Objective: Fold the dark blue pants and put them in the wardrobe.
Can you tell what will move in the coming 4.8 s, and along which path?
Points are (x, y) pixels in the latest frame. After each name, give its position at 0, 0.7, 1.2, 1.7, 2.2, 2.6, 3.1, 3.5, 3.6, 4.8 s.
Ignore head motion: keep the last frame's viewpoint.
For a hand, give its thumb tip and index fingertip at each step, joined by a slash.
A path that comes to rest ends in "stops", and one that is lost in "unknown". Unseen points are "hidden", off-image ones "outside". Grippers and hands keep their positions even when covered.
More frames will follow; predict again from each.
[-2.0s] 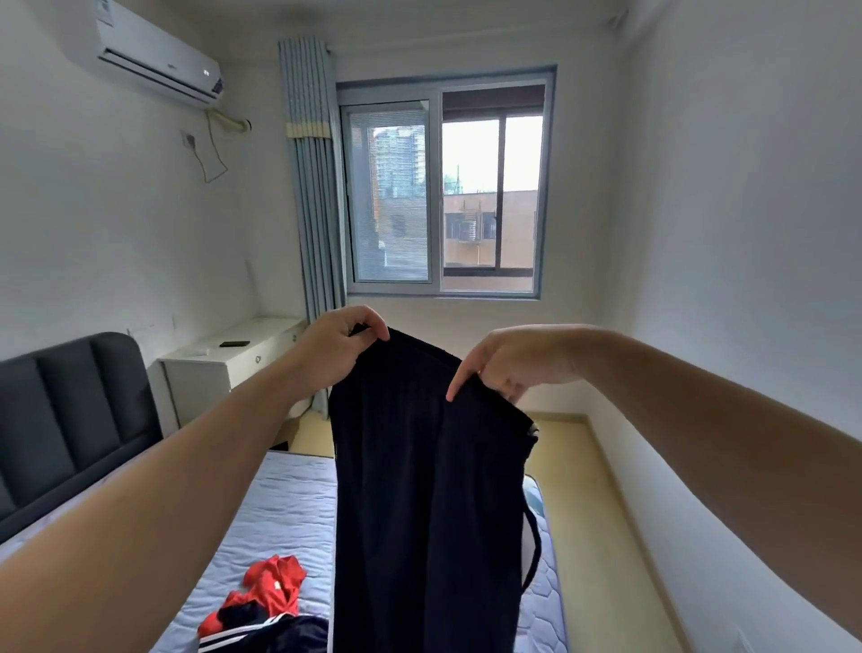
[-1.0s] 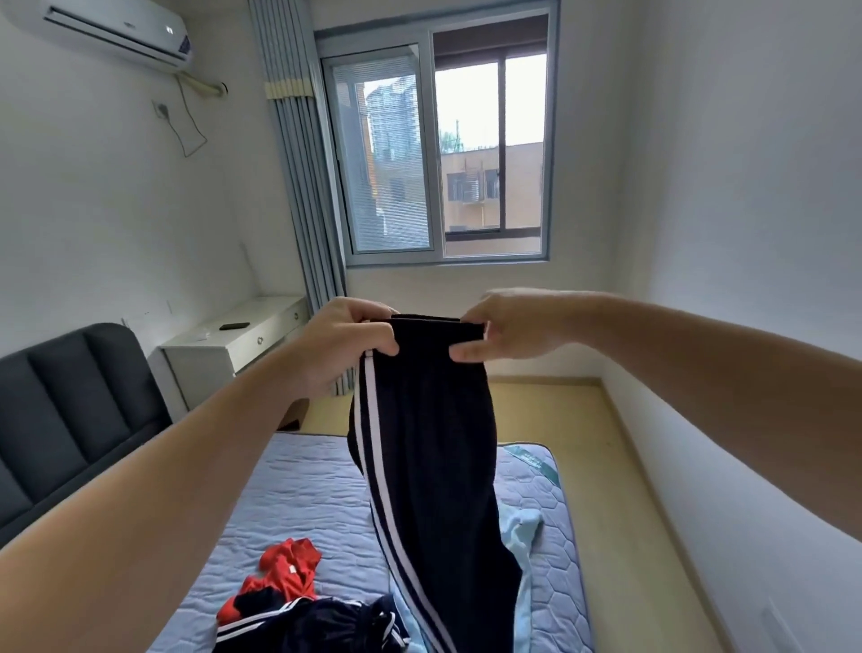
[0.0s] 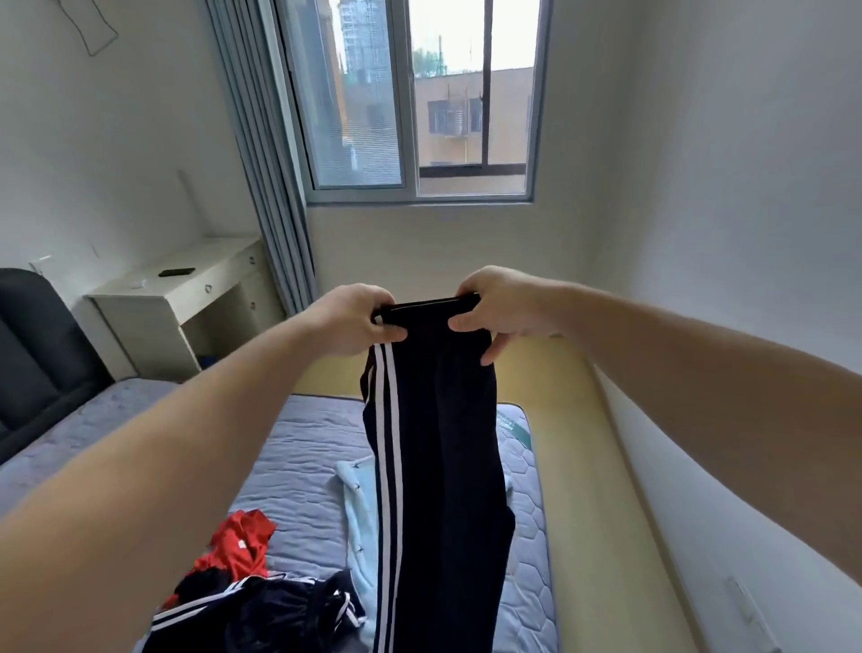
dark blue pants with white stripes: (438, 491) (490, 296) (460, 478) outside outside outside outside outside outside outside
left hand: (405, 333)/(398, 325) (441, 224)/(435, 213) (427, 497)/(432, 473) outside outside outside outside (450, 620)/(443, 616) (451, 612)/(444, 614) (458, 613)/(447, 609)
right hand: (452, 326)/(456, 324) (481, 218)/(482, 208) (486, 484)/(486, 471) outside outside outside outside (479, 640)/(481, 621) (477, 630)/(481, 618) (486, 628)/(489, 607)

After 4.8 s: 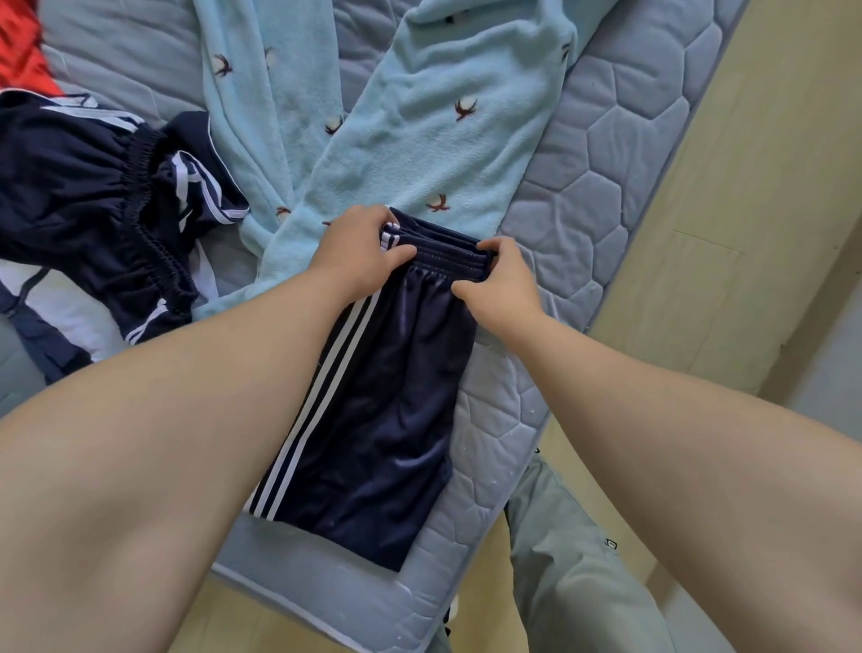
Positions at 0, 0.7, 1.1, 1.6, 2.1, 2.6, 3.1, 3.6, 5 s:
dark blue pants with white stripes: (380, 404) (375, 404) (375, 402) (391, 387) (391, 360) (355, 466) (309, 486) (329, 463) hidden
left hand: (413, 245)/(394, 232) (392, 270)/(400, 225) (397, 254)/(399, 228) (384, 248)/(388, 194) (434, 386)/(350, 325) (362, 398)/(357, 359) (225, 471)/(270, 471) (313, 484)/(316, 498) unknown
right hand: (459, 284)/(479, 248) (446, 279)/(461, 264) (458, 274)/(459, 253) (461, 261)/(464, 243) (389, 263)/(425, 242) (293, 412)/(310, 361) (286, 550)/(273, 506) (328, 502)/(326, 470) unknown

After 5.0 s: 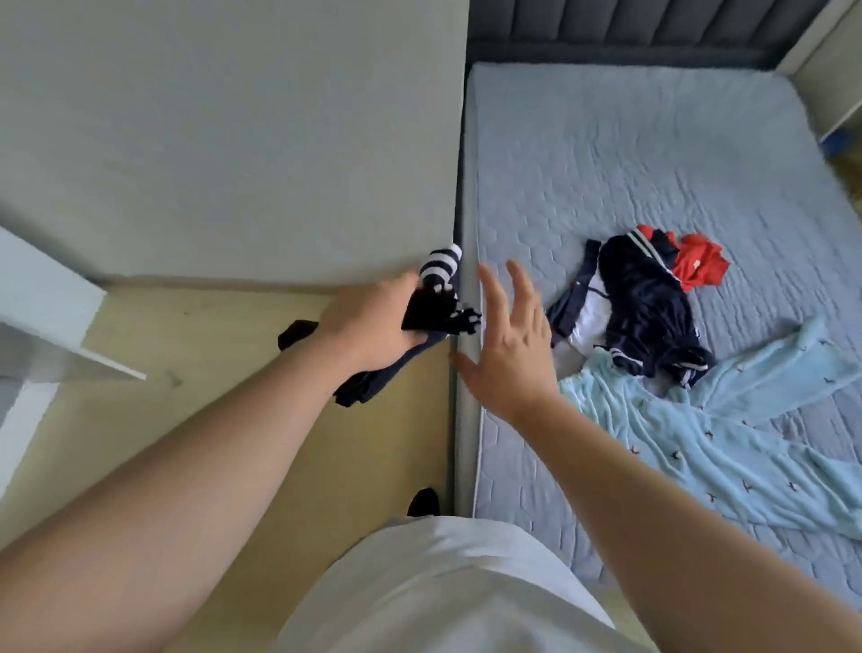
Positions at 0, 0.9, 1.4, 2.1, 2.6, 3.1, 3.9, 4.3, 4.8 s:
dark blue pants with white stripes: (411, 323) outside outside hidden hidden hidden hidden hidden hidden
left hand: (427, 331)/(416, 300) outside outside unknown
right hand: (454, 352)/(486, 268) outside outside unknown

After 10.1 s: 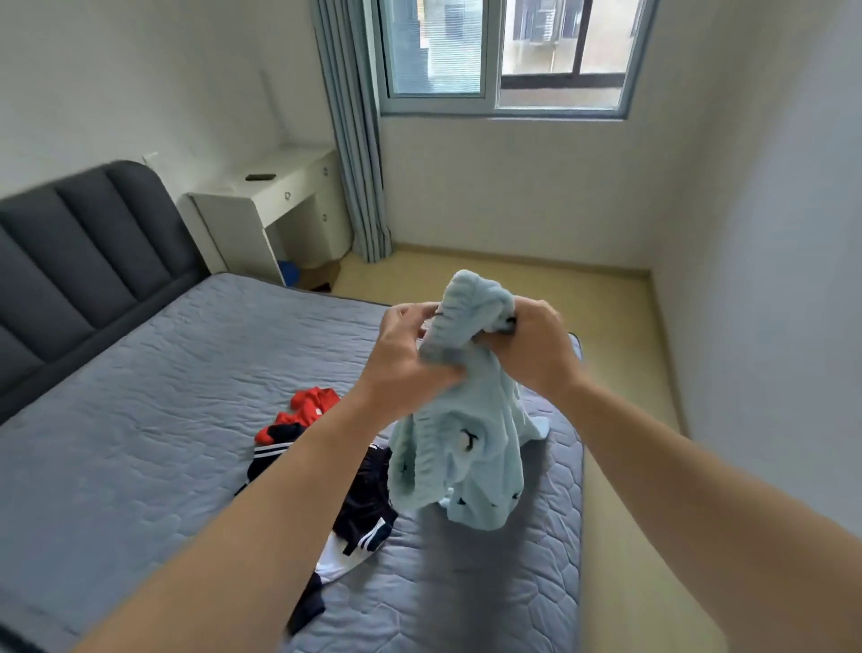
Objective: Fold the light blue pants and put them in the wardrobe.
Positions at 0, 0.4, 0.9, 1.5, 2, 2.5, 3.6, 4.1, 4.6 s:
light blue fleece pants with penguin print: (465, 417) (495, 399) (477, 368) (486, 383) (459, 395) (458, 409) (511, 405) (454, 363) (464, 278)
left hand: (468, 369)/(455, 313) (431, 352)/(419, 341) (412, 190)/(425, 188) (423, 165)/(434, 165) (363, 194)/(339, 220) (351, 290)/(327, 302) (522, 234)/(522, 197) (495, 102)/(479, 78) (264, 26)/(260, 16)
right hand: (481, 331)/(498, 341) (524, 241)/(550, 259) (565, 167)/(561, 156) (496, 278)/(485, 284) (537, 269)/(591, 269) (557, 259)/(577, 214) (570, 193)/(571, 156) (513, 355)/(528, 337) (651, 76)/(616, 74)

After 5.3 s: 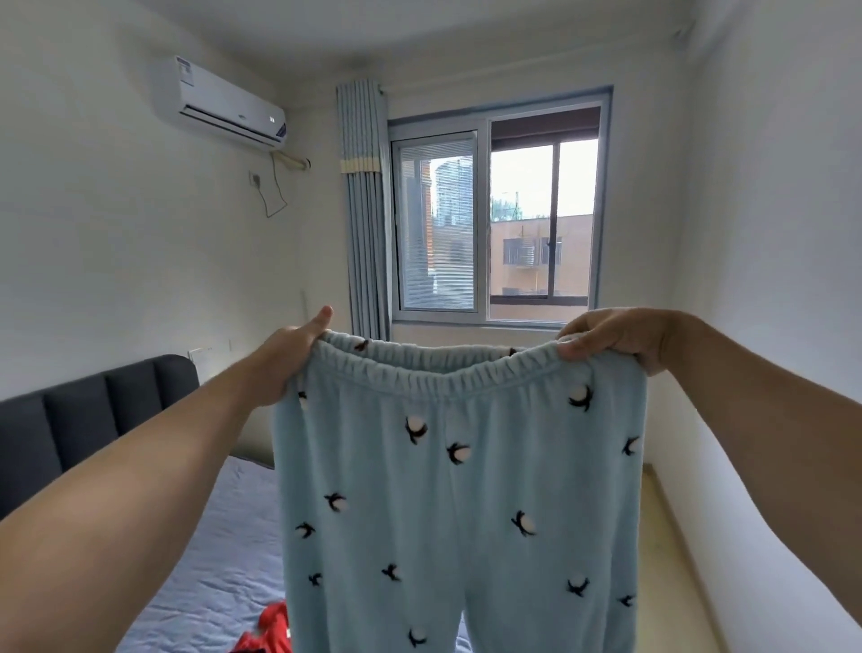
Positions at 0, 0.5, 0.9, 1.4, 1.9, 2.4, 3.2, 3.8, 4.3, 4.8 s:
light blue fleece pants with penguin print: (458, 512) (427, 501) (434, 490) (449, 506) (466, 491) (488, 491) (553, 479) (556, 415) outside outside
left hand: (336, 307)/(337, 350) (374, 370)/(382, 372) (399, 361)/(427, 357) (427, 364)/(429, 356) (417, 307)/(419, 309) (436, 324)/(440, 317) (489, 355)/(501, 339) (503, 371)/(502, 360) outside outside
right hand: (561, 370)/(551, 378) (522, 340)/(489, 348) (439, 371)/(449, 364) (437, 402)/(454, 402) (496, 354)/(507, 326) (542, 359)/(521, 336) (565, 370)/(574, 366) (579, 370)/(586, 365) outside outside

